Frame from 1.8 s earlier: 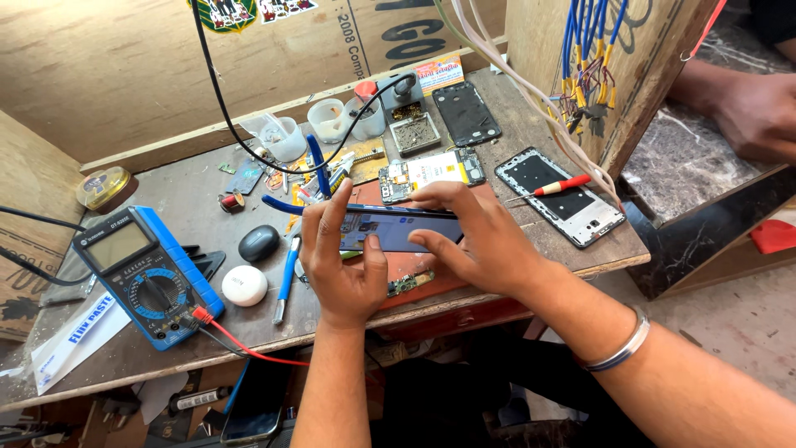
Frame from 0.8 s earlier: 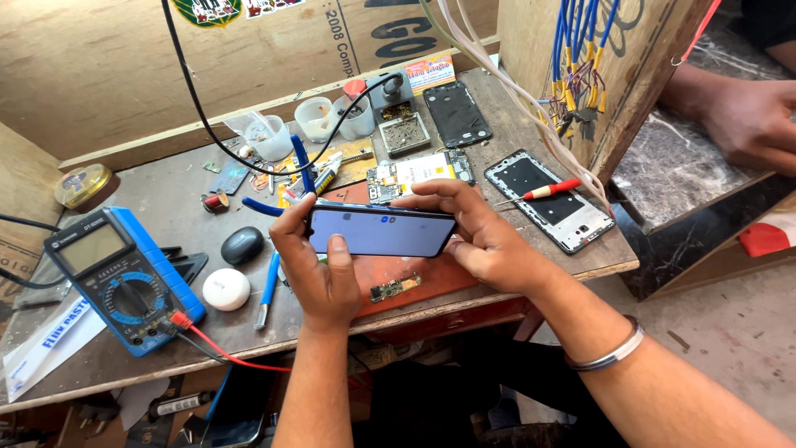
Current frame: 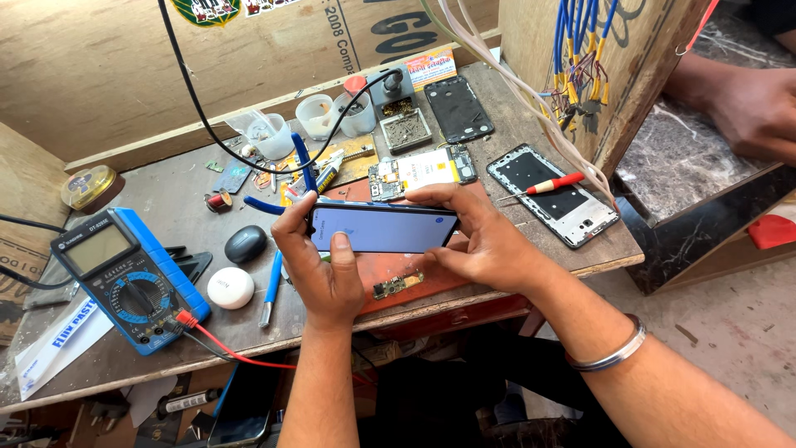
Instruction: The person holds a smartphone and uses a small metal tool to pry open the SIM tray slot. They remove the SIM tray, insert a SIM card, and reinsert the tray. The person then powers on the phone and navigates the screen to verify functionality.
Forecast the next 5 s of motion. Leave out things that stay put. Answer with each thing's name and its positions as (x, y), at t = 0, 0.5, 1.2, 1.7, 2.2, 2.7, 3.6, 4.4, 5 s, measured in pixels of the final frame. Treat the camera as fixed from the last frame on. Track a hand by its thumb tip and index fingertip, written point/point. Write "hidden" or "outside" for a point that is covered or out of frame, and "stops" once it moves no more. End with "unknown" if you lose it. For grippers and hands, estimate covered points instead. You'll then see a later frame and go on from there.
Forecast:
smartphone with blue patterned back: (383, 229) (383, 229) (385, 228) (379, 233) (377, 231) (378, 232) (379, 232) (380, 236) (368, 237)
left hand: (338, 236)/(308, 199) (338, 235)/(308, 199) (346, 238)/(313, 200) (351, 240)/(315, 204) (351, 243)/(314, 204) (354, 245)/(315, 206) (349, 235)/(314, 199) (346, 227)/(321, 197) (333, 220)/(325, 208)
right hand: (435, 255)/(413, 195) (437, 240)/(414, 195) (412, 251)/(412, 188) (397, 256)/(385, 205) (400, 269)/(394, 199) (400, 260)/(388, 208) (405, 265)/(394, 197) (406, 264)/(387, 211) (407, 274)/(388, 210)

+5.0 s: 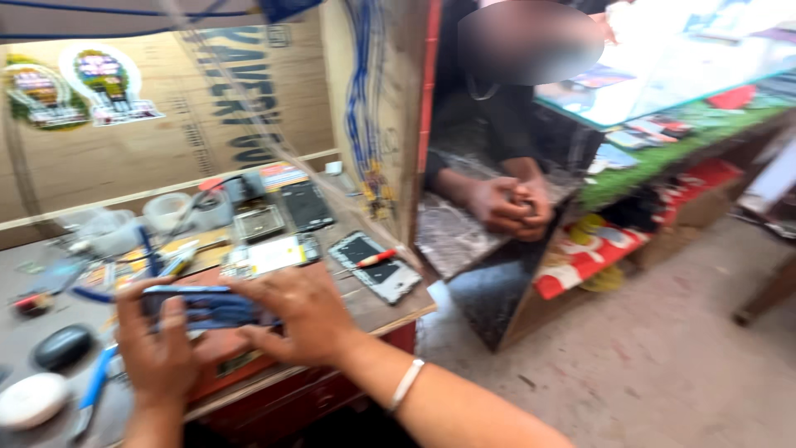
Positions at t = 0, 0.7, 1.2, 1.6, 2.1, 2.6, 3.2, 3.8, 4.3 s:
right hand: (246, 335)/(227, 279) (241, 325)/(226, 271) (243, 319)/(232, 268) (245, 318)/(234, 268) (245, 315)/(238, 269) (245, 312)/(239, 272) (246, 304)/(241, 272) (248, 301)/(244, 276) (246, 305)/(240, 281)

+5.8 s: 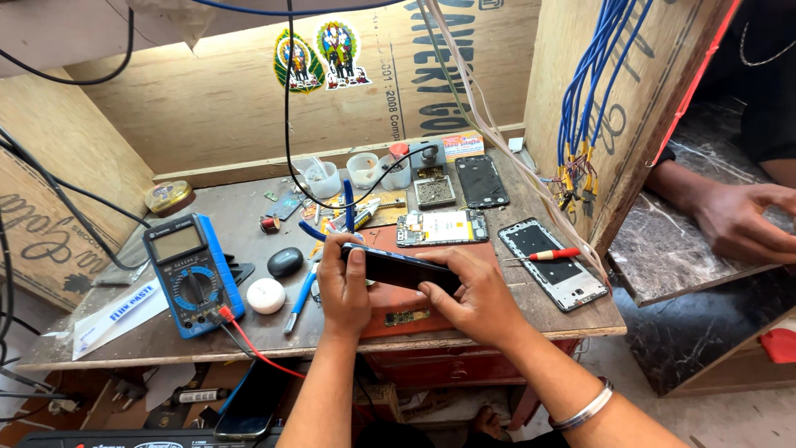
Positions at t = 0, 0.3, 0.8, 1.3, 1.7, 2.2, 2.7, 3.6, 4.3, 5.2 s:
smartphone with blue patterned back: (400, 270) (402, 271) (396, 271) (396, 270) (396, 271) (397, 270) (400, 268) (416, 250) (433, 248) (433, 250)
left hand: (360, 247)/(361, 244) (384, 252)/(361, 244) (372, 252)/(358, 245) (372, 252)/(358, 246) (373, 251)/(359, 246) (374, 250)/(360, 245) (376, 250)/(362, 243) (389, 259)/(364, 218) (416, 287)/(384, 218) (413, 286)/(382, 216)
right hand: (425, 287)/(422, 258) (426, 287)/(424, 259) (427, 286)/(424, 258) (427, 287)/(422, 258) (429, 286)/(422, 258) (428, 286)/(421, 258) (426, 280)/(425, 257) (444, 268)/(441, 255) (476, 269)/(470, 240) (466, 268)/(479, 223)

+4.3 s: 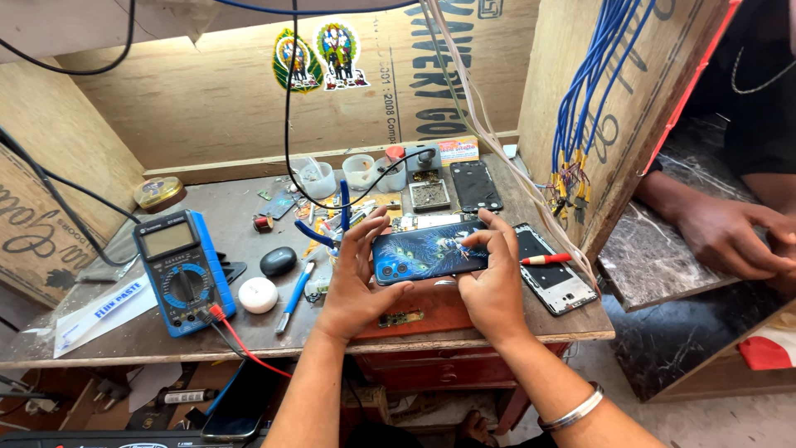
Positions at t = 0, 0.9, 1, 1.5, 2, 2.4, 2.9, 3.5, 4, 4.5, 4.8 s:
smartphone with blue patterned back: (429, 251) (430, 254) (430, 253) (418, 250) (427, 257) (433, 260) (429, 260) (426, 252) (413, 245) stops
left hand: (412, 290)/(382, 220) (409, 289)/(380, 218) (407, 288)/(375, 215) (391, 273)/(370, 218) (399, 289)/(389, 227) (404, 309)/(404, 227) (405, 306)/(403, 235) (403, 287)/(383, 226) (387, 267)/(340, 211) (378, 251)/(364, 234) (373, 249)/(358, 233)
right hand: (471, 273)/(467, 244) (462, 272)/(475, 228) (455, 268)/(479, 224) (453, 257)/(481, 227) (460, 264)/(496, 230) (444, 287)/(479, 246) (451, 279)/(480, 240) (461, 259)/(478, 226) (440, 271)/(450, 241) (445, 258)/(454, 240) (447, 256)/(461, 231)

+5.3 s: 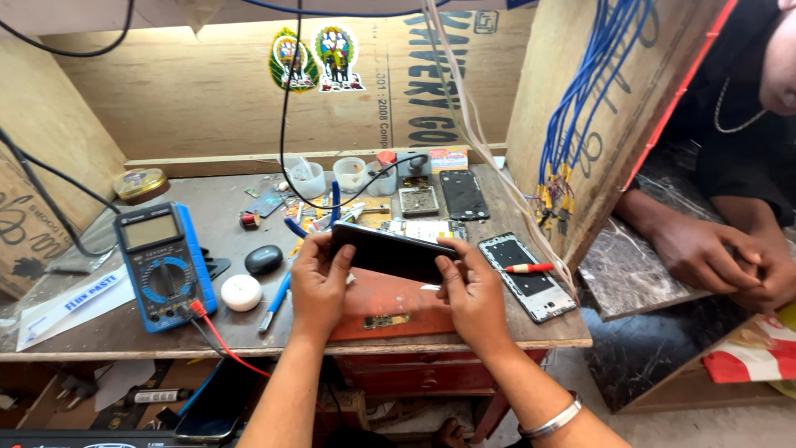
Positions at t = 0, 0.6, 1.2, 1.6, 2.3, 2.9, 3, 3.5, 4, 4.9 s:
smartphone with blue patterned back: (394, 255) (384, 259) (385, 258) (384, 259) (374, 265) (373, 266) (374, 266) (369, 263) (365, 257) (370, 264)
left hand: (351, 248)/(344, 244) (343, 248)/(329, 233) (339, 247)/(321, 233) (340, 248)/(323, 234) (335, 253)/(318, 238) (350, 259)/(327, 239) (355, 263)/(327, 238) (380, 285)/(349, 219) (380, 284)/(338, 212) (378, 287)/(334, 213)
right hand: (436, 263)/(439, 242) (427, 280)/(426, 256) (426, 278)/(424, 254) (423, 284)/(423, 258) (418, 291)/(417, 265) (418, 291)/(416, 269) (416, 291)/(416, 269) (394, 317)/(396, 283) (403, 313)/(414, 313) (414, 290)/(416, 299)

